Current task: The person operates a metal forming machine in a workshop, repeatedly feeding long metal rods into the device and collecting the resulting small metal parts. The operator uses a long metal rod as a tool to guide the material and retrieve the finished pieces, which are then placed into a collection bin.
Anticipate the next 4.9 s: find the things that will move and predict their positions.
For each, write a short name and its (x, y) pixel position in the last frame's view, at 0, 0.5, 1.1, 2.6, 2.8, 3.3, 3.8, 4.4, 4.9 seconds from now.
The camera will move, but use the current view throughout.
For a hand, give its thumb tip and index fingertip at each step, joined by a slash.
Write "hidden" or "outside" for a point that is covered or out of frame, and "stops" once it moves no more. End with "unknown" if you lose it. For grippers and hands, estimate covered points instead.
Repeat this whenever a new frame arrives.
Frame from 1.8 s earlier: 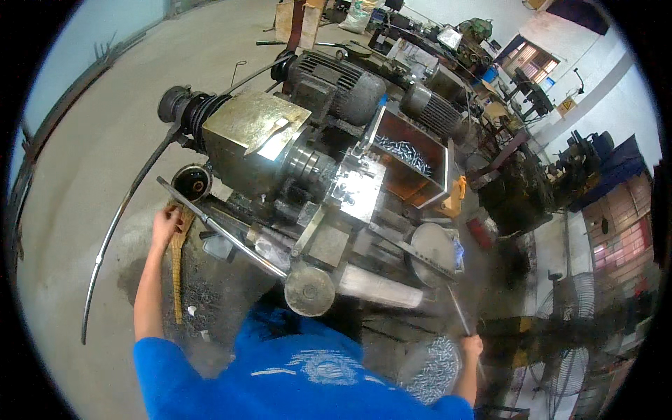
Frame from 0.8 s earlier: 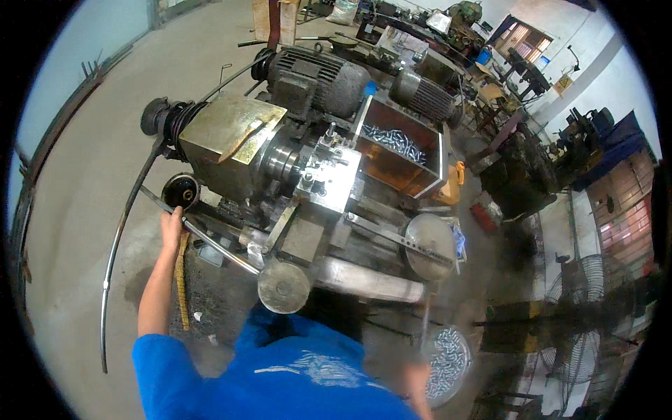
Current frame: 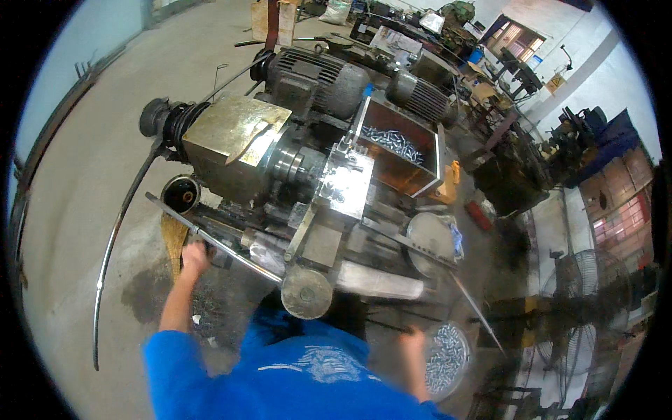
long curved metal clamp lever: (116, 226) (116, 226) (135, 254) (206, 238) stops
left hand: (211, 253)/(203, 250) (207, 260)/(201, 252) (150, 277)/(137, 282) (330, 286)/(336, 306) (332, 283)/(339, 304) (336, 280)/(336, 298) (256, 237)/(253, 228) (230, 228)/(229, 218) (242, 227)/(239, 220)
right hand: (403, 335)/(409, 326) (418, 257)/(417, 240) (306, 187)/(306, 180) (346, 325)/(340, 301) (349, 319)/(343, 297) (350, 310)/(344, 291) (399, 186)/(410, 162) (408, 358)/(415, 355) (421, 350)/(422, 352)

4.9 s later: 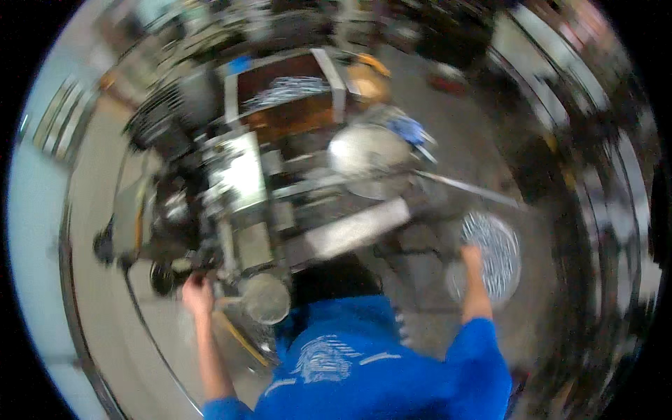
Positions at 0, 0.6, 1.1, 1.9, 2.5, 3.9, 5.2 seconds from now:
steel lever with round hub: (218, 302) (218, 302) (218, 302) (218, 302) (218, 302) (194, 306) (201, 302)
steel feed lever on large disc: (470, 189) (470, 189) (470, 189) (470, 189) hidden (460, 219) (479, 186)
small cylindrical metal part: hidden (331, 256) (255, 283) (202, 203) (200, 210) (196, 206) (196, 206)
left hand: (205, 278)/(200, 274) (250, 264)/(260, 266) (259, 280)/(263, 284) (181, 378)/(188, 380) (173, 384)/(169, 384) (165, 299)/(173, 302) (168, 298)/(179, 299)
right hand: (463, 252)/(466, 253) (354, 271)/(335, 258) (281, 304)/(260, 292) (213, 207)/(212, 203) (212, 214)/(207, 206) (478, 250)/(480, 245) (461, 187)/(471, 167)

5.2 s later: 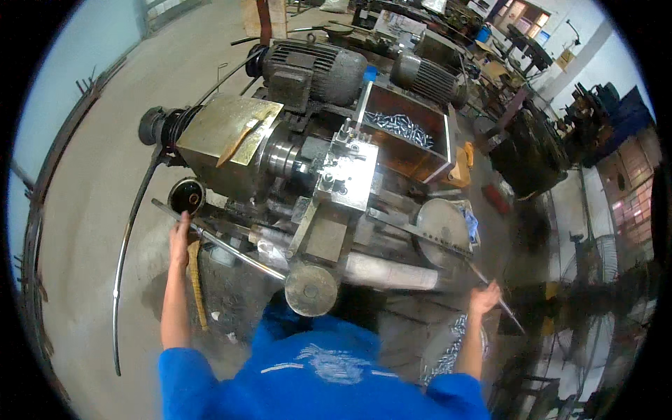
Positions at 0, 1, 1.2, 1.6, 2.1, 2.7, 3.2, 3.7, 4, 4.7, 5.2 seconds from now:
long curved metal clamp lever: (128, 233) (128, 233) (128, 233) (143, 238) (150, 227) (149, 241) stops
small cylindrical metal part: hidden hidden hidden hidden hidden hidden hidden hidden (357, 265) (295, 244) (303, 167)
left hand: (185, 214)/(192, 222) (219, 256)/(213, 253) (168, 237)/(167, 231) (150, 266)/(142, 276) (161, 265)/(148, 257) (249, 230)/(243, 225) (243, 236)/(236, 230) (258, 237)/(255, 233) (330, 246)/(330, 254) (302, 241)/(298, 253) (135, 303)/(133, 296)
right hand: (478, 290)/(495, 280) (401, 247)/(400, 232) (334, 195)/(330, 176) (300, 187)/(304, 179) (373, 173)/(378, 172) (465, 334)/(471, 327) (434, 354)/(437, 356) (445, 332)/(445, 330) (368, 291)/(359, 270) (321, 262)/(308, 248) (310, 180)/(307, 172)

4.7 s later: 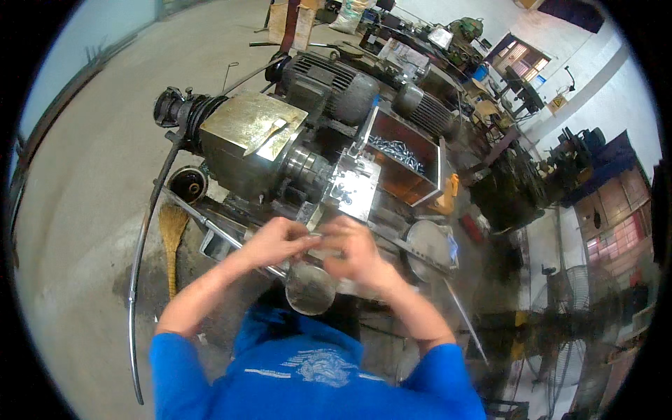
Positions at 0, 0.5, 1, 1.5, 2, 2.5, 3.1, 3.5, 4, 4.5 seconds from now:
long curved metal clamp lever: (142, 233) (142, 233) (143, 231) (110, 202) (126, 209) stops
steel lever with round hub: (226, 237) (226, 237) (226, 237) (226, 237) (226, 237) (226, 237) (213, 232) (210, 232) (222, 232) (224, 236)
steel feed lever on large disc: (467, 319) (467, 319) (467, 319) (467, 319) (467, 319) (463, 324) (408, 332) (412, 332) (472, 319) (469, 320)
shiny steel tool carriage: (353, 186) (353, 186) (353, 186) (353, 186) (353, 186) (350, 187) (342, 183) (338, 180) (352, 185) (357, 184)
small cylindrical metal part: (316, 237) (319, 173) (313, 174) (312, 171) (322, 171) stops
left hand: (315, 239)/(306, 251) (122, 280)/(120, 273) (135, 292)/(131, 286) (84, 250)/(85, 246) (202, 255)/(201, 248) (214, 298)/(212, 292) (190, 201)/(188, 203) (186, 205)/(186, 207) (184, 208)/(191, 215) (221, 243)/(215, 244)
right hand: (330, 260)/(320, 246) (320, 187)/(316, 180) (316, 188)/(311, 177) (317, 189)/(312, 178) (419, 264)/(416, 246) (459, 335)/(466, 334) (388, 366)/(386, 361) (397, 368)/(398, 365) (452, 313)/(471, 304) (375, 341)/(380, 331)

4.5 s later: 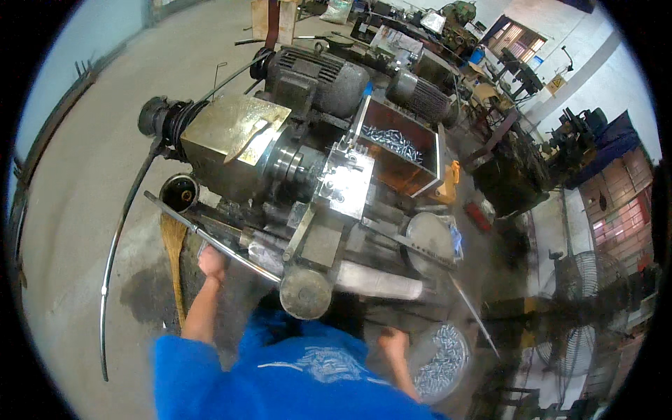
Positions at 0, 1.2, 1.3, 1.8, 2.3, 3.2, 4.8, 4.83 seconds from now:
long curved metal clamp lever: (119, 231) (144, 225) (145, 223) (138, 216) (153, 193) (142, 230) (102, 236) (103, 234)
left hand: (219, 248)/(214, 249) (153, 260)/(139, 265) (150, 262)/(137, 264) (139, 239)/(135, 233) (141, 234)/(148, 236) (149, 240)/(148, 240) (83, 280)/(81, 276) (84, 279)/(82, 275)
right hand: (380, 338)/(385, 327) (305, 185)/(310, 179) (316, 186)/(321, 183) (429, 221)/(437, 198) (423, 370)/(426, 371) (438, 345)/(435, 344) (302, 176)/(310, 175) (303, 176)/(311, 176)

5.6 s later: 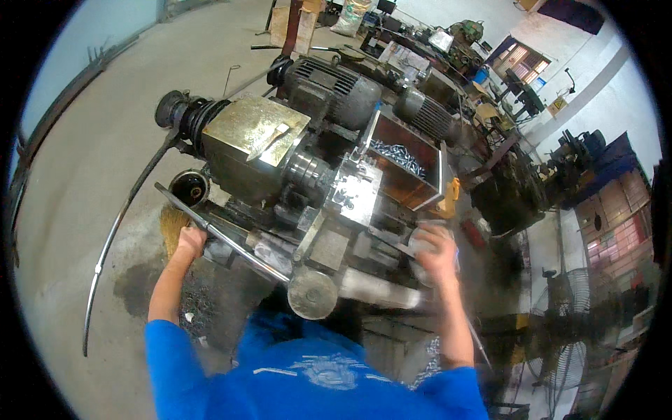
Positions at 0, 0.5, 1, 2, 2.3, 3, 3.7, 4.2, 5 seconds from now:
long curved metal clamp lever: (116, 223) (116, 223) (116, 223) (116, 223) (116, 223) (116, 223) (154, 211) (149, 200) hidden
steel feed lever on large disc: (475, 332) (449, 329) (406, 335) (475, 322) stops
left hand: (199, 251)/(200, 241) (180, 206)/(182, 213) (190, 203)/(189, 206) (216, 244)/(205, 242) (221, 254)/(212, 253) (119, 215)/(112, 214) (160, 238)/(162, 237) (153, 224)/(154, 223) (165, 210)/(163, 205)
right hand: (422, 254)/(421, 238) (446, 354)/(450, 354) (380, 369)/(384, 361) (404, 336)/(413, 325) (397, 333)/(399, 325) (320, 190)/(318, 181) (396, 212)/(395, 211) (410, 283)/(411, 270) (406, 364)/(408, 364)

